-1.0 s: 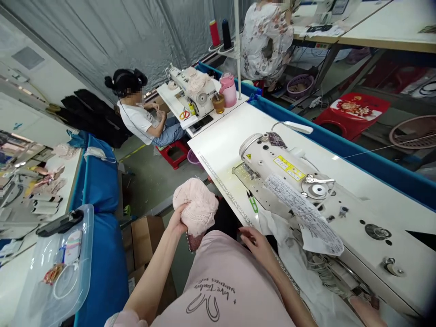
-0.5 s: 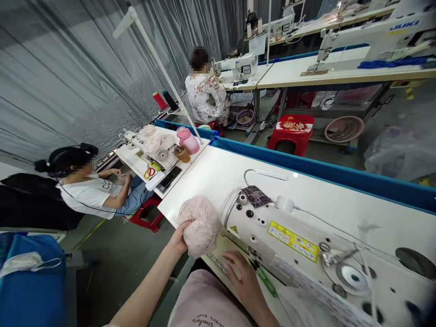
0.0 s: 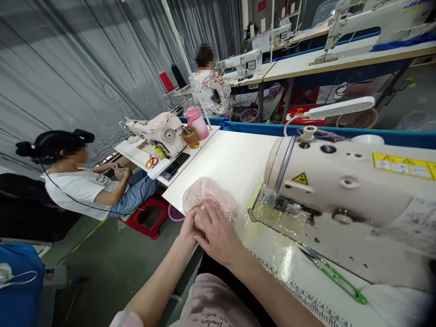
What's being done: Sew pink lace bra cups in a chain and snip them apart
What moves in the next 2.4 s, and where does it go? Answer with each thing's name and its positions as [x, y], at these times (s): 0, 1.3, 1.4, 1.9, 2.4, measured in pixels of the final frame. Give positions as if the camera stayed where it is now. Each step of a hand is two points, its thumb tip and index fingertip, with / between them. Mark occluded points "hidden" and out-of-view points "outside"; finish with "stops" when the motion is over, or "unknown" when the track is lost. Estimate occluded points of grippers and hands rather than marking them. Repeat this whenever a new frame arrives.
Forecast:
stack of pink lace bra cups: [208, 201] [200, 194] [204, 184] [211, 180] [210, 179]
left hand: [203, 207]/[209, 205] [193, 195]/[196, 174] [194, 184]/[199, 167] [203, 170]/[203, 165] [207, 186]/[210, 167]
right hand: [201, 231]/[196, 208] [206, 194]/[203, 178] [208, 181]/[208, 167] [225, 168]/[229, 167] [222, 172]/[228, 161]

